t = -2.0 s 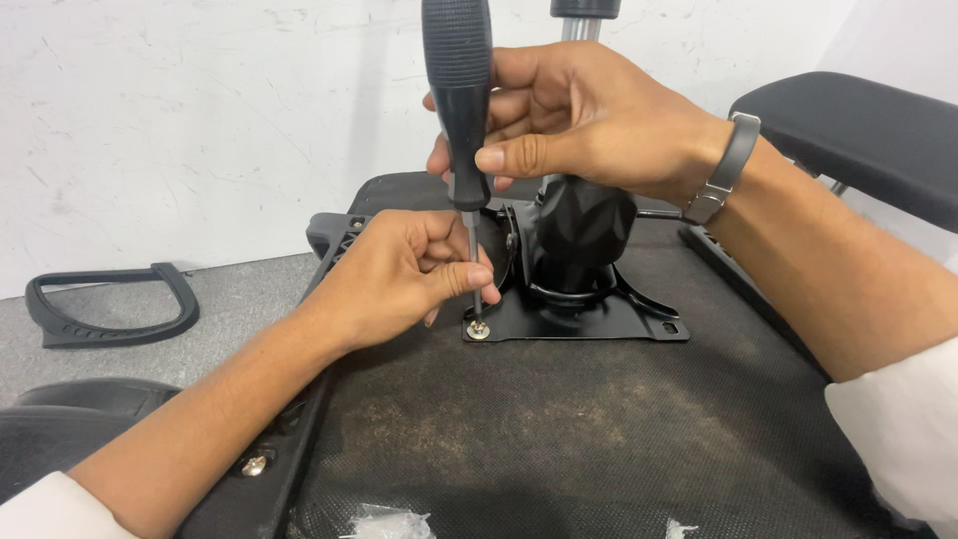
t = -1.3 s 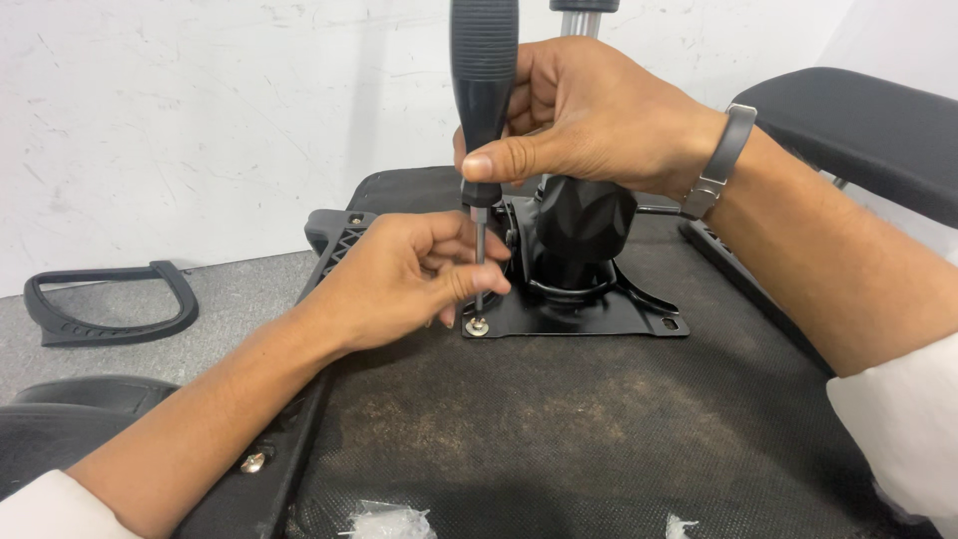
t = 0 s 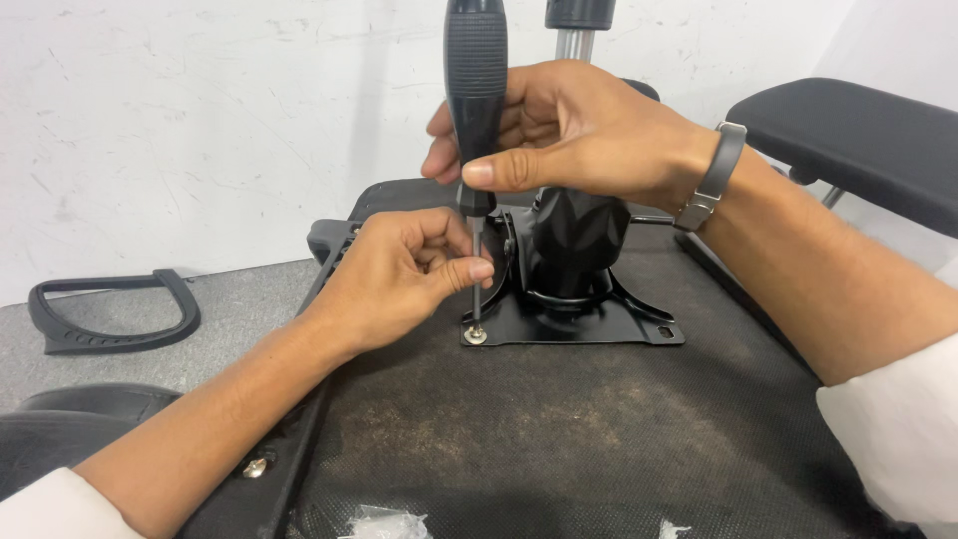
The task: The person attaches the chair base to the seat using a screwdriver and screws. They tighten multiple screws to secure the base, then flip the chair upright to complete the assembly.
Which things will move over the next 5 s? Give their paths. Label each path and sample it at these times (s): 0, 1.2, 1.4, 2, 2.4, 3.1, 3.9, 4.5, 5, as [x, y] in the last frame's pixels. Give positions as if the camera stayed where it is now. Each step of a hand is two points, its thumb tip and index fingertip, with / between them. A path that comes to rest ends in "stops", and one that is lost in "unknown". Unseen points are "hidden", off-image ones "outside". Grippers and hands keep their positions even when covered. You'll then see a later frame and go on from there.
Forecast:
left hand: [494, 271]/[478, 272] [493, 275]/[490, 276] [490, 283]/[478, 277] [490, 282]/[474, 287] [495, 301]/[482, 294] [489, 289]/[479, 296] [492, 307]/[471, 301] stops
right hand: [465, 189]/[453, 139] [462, 165]/[456, 126] [460, 170]/[468, 131] [463, 171]/[446, 114] [466, 175]/[459, 131] [471, 178]/[441, 124] [464, 179]/[464, 135] [471, 174]/[447, 121] [473, 182]/[450, 125]

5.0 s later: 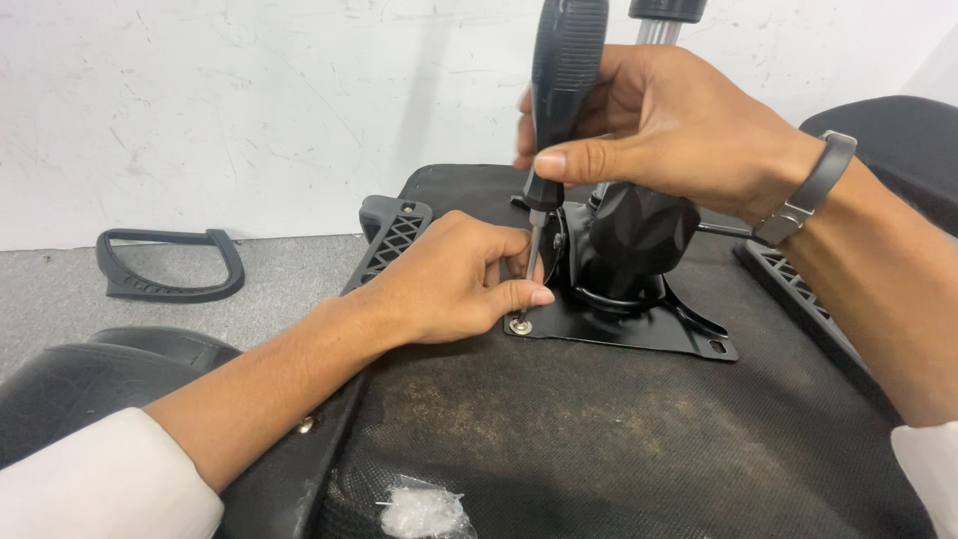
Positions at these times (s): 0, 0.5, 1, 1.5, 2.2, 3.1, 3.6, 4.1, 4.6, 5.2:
left hand: [552, 299]/[530, 294] [544, 295]/[520, 290] [552, 299]/[528, 293] [551, 301]/[534, 294] [547, 292]/[532, 300] [542, 284]/[552, 286] [549, 287]/[543, 280] [539, 276]/[533, 284] stops
right hand: [548, 171]/[529, 112] [538, 177]/[532, 130] [541, 172]/[544, 128] [538, 167]/[542, 121] [536, 190]/[537, 138] [541, 175]/[527, 116] [520, 178]/[560, 130] [535, 163]/[535, 107] [520, 162]/[539, 103] [518, 166]/[538, 114]

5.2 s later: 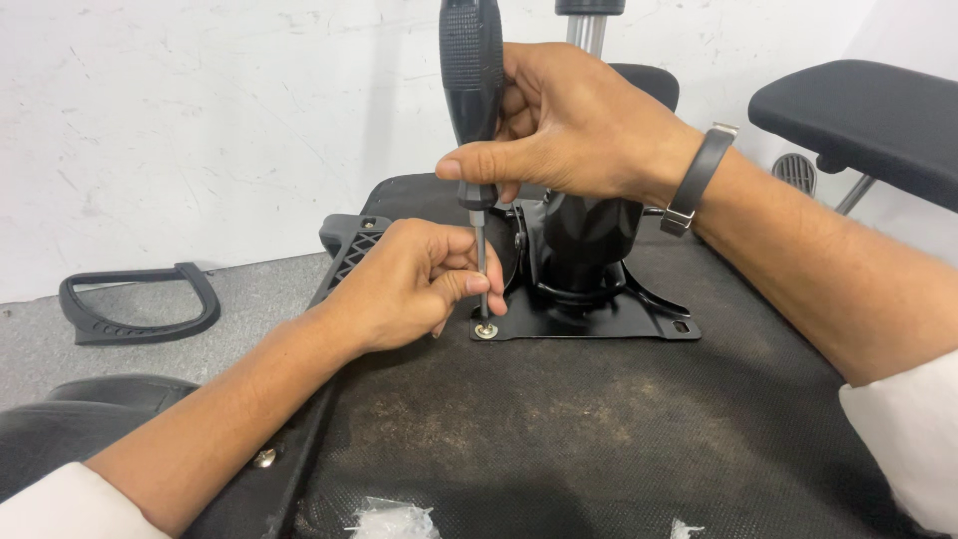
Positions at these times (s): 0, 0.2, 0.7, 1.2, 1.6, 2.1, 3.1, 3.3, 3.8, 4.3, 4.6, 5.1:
black-handled screwdriver: [476, 150] [478, 146] [641, 10] [737, 115] [755, 124] [936, 71] outside outside outside [908, 164] [754, 136] [688, 175]
left hand: [489, 279]/[491, 292] [489, 278]/[495, 291] [503, 304]/[494, 300] [536, 321]/[531, 316] [722, 330]/[759, 331] [914, 271]/[891, 274] outside outside outside outside [737, 90]/[721, 94] [564, 132]/[585, 141]
right hand: [452, 173]/[469, 119] [453, 169]/[476, 117] outside [693, 108]/[703, 78] [711, 112]/[726, 85] [872, 62]/[921, 12] outside outside outside [832, 96]/[856, 96] [667, 137]/[681, 132] [640, 189]/[650, 188]

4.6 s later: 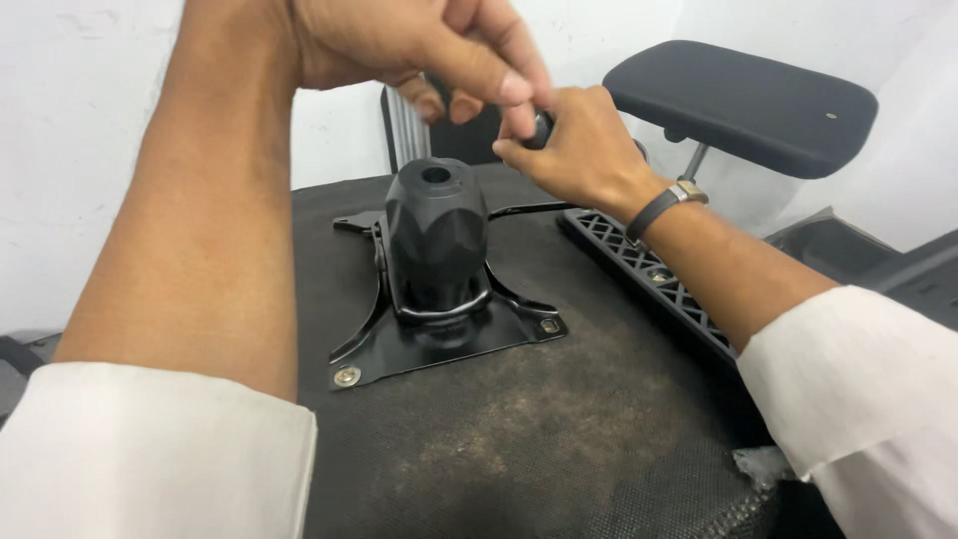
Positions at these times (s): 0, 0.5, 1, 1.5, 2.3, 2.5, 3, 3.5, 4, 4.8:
black-handled screwdriver: [576, 138] [532, 179] [541, 188] [541, 196] [568, 169] [545, 156] [519, 156] [520, 162] [525, 170] [518, 182]
brass-colored screw: hidden hidden hidden [495, 157] [487, 156] [467, 154] [448, 159] [442, 164] [443, 171] [456, 193]
black chair base mechanism with gas cylinder: [436, 269] [436, 269] [421, 268] [421, 255] [422, 257] [417, 256] [399, 254] [405, 244] stops
left hand: [524, 105]/[520, 107] [391, 153]/[426, 156] [451, 136]/[425, 188] [451, 139]/[435, 175] [437, 137]/[426, 168] [435, 139]/[424, 170] [417, 147]/[396, 175] [345, 151]/[379, 145] [430, 178]/[438, 168] [443, 202]/[449, 190]
right hand: [500, 146]/[513, 139] [491, 198]/[501, 195] [501, 198]/[508, 193] [495, 190]/[506, 185] [493, 148]/[497, 150] [466, 145]/[471, 154] [446, 149]/[456, 158] [447, 152]/[454, 166] [458, 161]/[453, 171] [461, 187]/[470, 197]

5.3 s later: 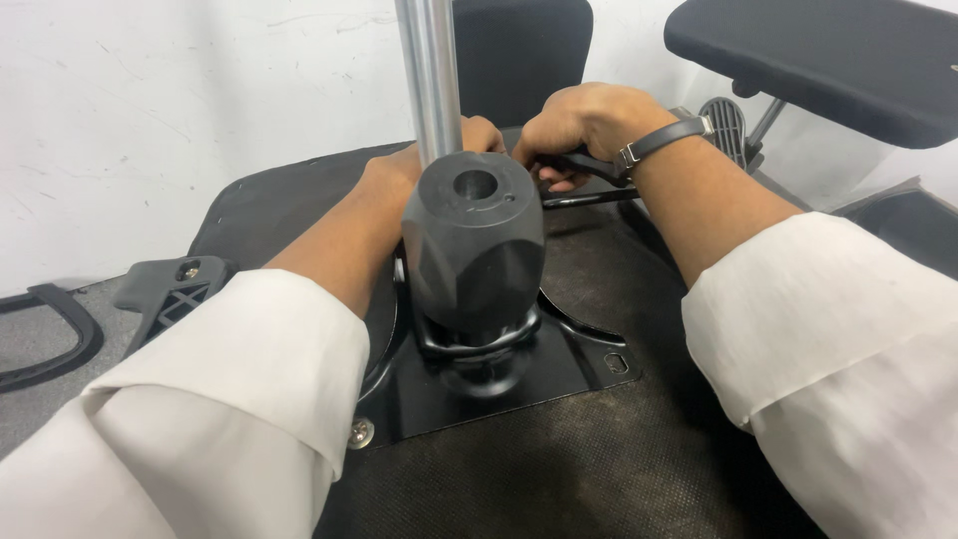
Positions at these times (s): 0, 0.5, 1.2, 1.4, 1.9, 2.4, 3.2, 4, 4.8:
black-handled screwdriver: [596, 166] [605, 159] [660, 166] [663, 170] [664, 172] [662, 168] [665, 165] [667, 191] [664, 194]
brass-colored screw: hidden hidden hidden hidden [515, 162] [356, 138] [353, 180] [354, 179] [366, 185]
left hand: [503, 190]/[500, 179] [511, 192]/[503, 187] [512, 179]/[496, 184] [515, 174]/[498, 181] [509, 146]/[495, 162] [342, 118]/[347, 136] [330, 153]/[339, 170] [340, 158]/[348, 173] [362, 173]/[360, 180]
right hand: [522, 162]/[535, 178] [522, 166]/[526, 170] [534, 186]/[541, 152] [532, 186]/[543, 154] [532, 189]/[540, 153] [519, 186]/[533, 157] [512, 196]/[536, 169] [546, 223]/[533, 196] [547, 230]/[529, 198]

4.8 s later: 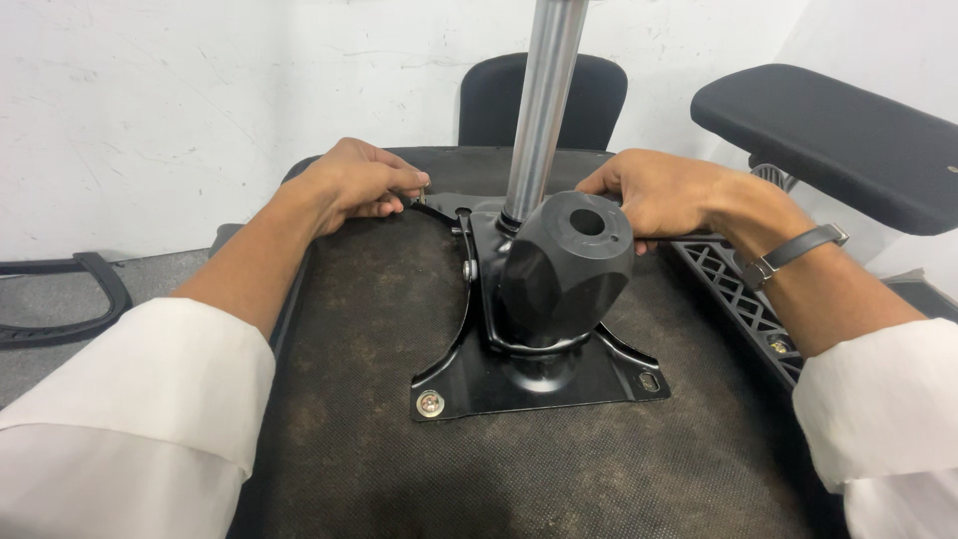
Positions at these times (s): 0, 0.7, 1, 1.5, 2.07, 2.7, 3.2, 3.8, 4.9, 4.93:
black-handled screwdriver: [696, 232] [617, 92] [497, 57] [465, 53] [444, 56] [448, 53] [435, 51] stops
left hand: [422, 183]/[417, 190] [420, 181]/[420, 187] [422, 183]/[427, 185] [426, 189]/[425, 188] [427, 187]/[429, 186] stops
right hand: [588, 252]/[571, 223] [584, 79]/[571, 35] [478, 15]/outside outside outside outside [418, 1]/outside outside outside outside

